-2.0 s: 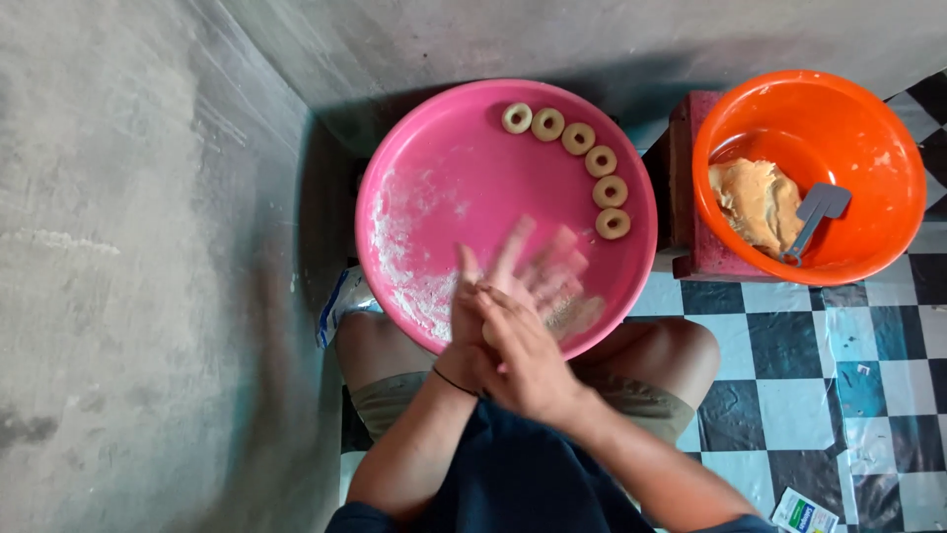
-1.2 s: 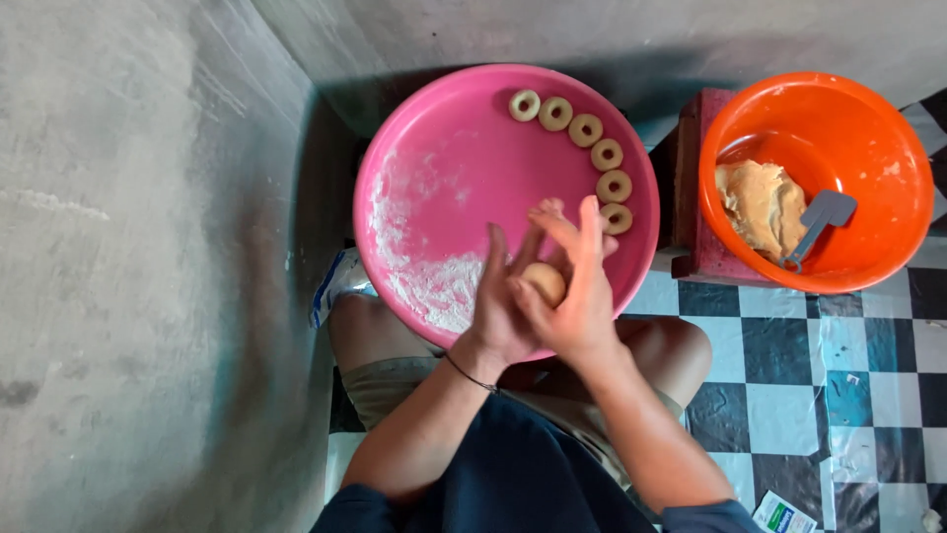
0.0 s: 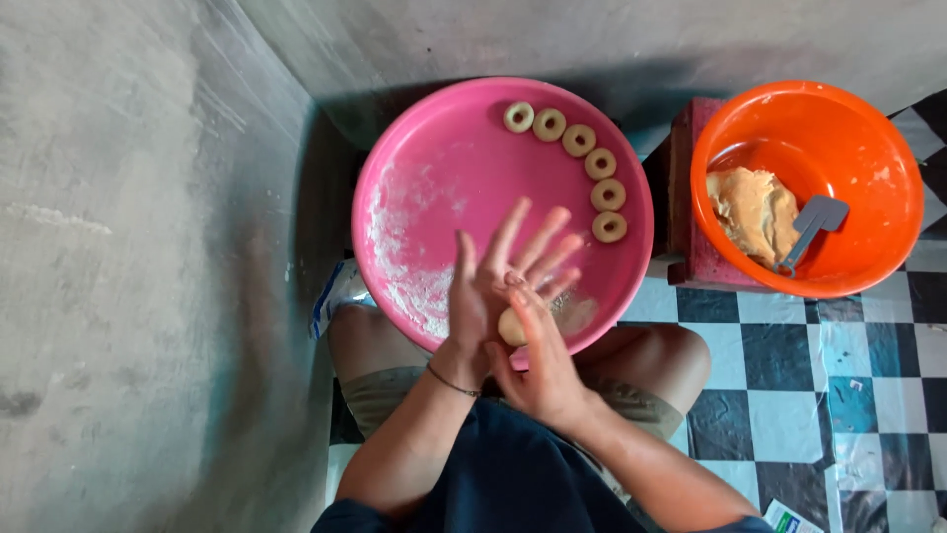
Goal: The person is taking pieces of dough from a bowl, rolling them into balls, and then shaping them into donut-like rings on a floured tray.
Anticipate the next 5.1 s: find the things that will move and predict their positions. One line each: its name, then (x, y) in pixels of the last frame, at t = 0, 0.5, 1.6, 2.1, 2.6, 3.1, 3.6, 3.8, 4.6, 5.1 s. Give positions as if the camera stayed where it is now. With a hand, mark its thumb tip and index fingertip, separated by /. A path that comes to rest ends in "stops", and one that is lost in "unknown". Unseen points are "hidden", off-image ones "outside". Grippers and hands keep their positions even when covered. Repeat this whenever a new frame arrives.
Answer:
small piece of dough: (513, 326) (542, 317) (524, 319) (524, 316) (565, 278) (530, 277) (524, 277) (530, 277) (542, 263) (516, 269)
left hand: (461, 238)/(529, 211) (509, 248)/(571, 240) (491, 256)/(547, 231) (455, 235)/(513, 208) (572, 320)/(553, 250) (535, 283)/(534, 288) (526, 283)/(519, 288) (521, 280)/(516, 272) (505, 281)/(510, 266) (514, 267)/(519, 239)
right hand: (483, 345)/(505, 279) (501, 304)/(535, 229) (492, 319)/(507, 257) (505, 333)/(506, 286) (594, 256)/(565, 227) (528, 298)/(532, 252) (542, 283)/(544, 265) (550, 281)/(543, 257) (572, 278)/(569, 256) (535, 305)/(527, 294)

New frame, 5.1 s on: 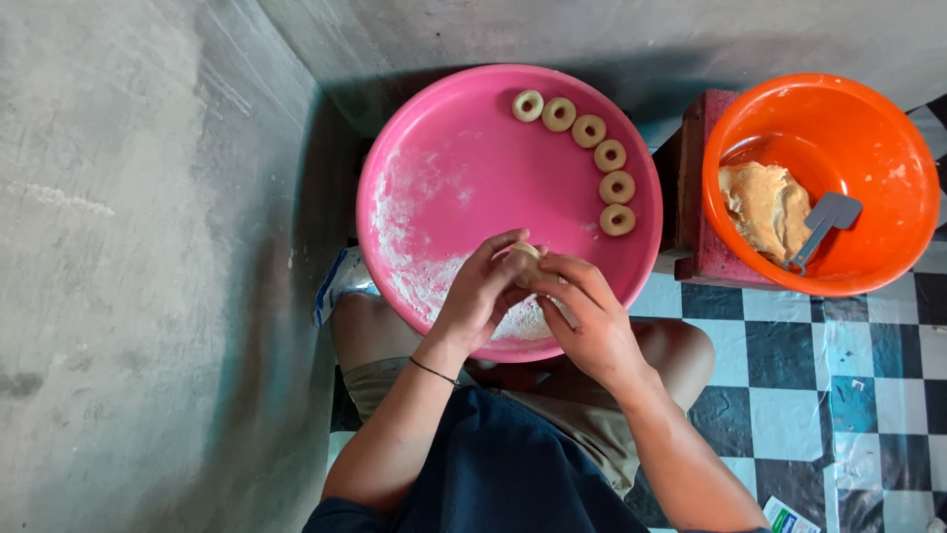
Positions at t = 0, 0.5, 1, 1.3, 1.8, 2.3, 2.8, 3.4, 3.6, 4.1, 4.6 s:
small piece of dough: (519, 256) (544, 258) (534, 274) (537, 290) (538, 284) (529, 277) (550, 251) (518, 286) (525, 279) (531, 269) (550, 267)
left hand: (518, 254)/(522, 226) (526, 263)/(530, 233) (546, 287)/(535, 253) (546, 293)/(539, 267) (549, 296)/(543, 274) (538, 285)/(532, 265) (504, 262)/(515, 243) (514, 251)/(530, 232) (532, 261)/(534, 221) (540, 278)/(536, 249) (532, 282)/(534, 255)
right hand: (538, 293)/(531, 281) (546, 275)/(555, 244) (536, 286)/(557, 250) (539, 314)/(535, 267) (564, 280)/(546, 262) (539, 295)/(545, 260) (590, 266)/(589, 240) (532, 285)/(528, 260) (544, 279)/(540, 246) (540, 293)/(540, 247) (569, 277)/(570, 256)

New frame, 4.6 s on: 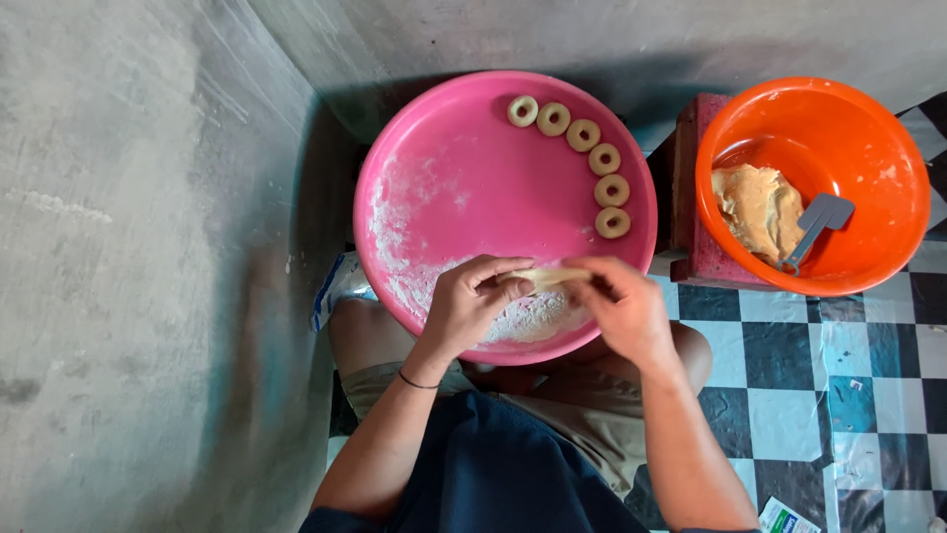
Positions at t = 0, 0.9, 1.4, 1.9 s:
small piece of dough: (546, 275) (533, 283) (530, 287) (547, 268)
right hand: (565, 285)/(566, 264) (512, 312)/(536, 251) (525, 296)/(527, 270) (559, 283)/(563, 250)

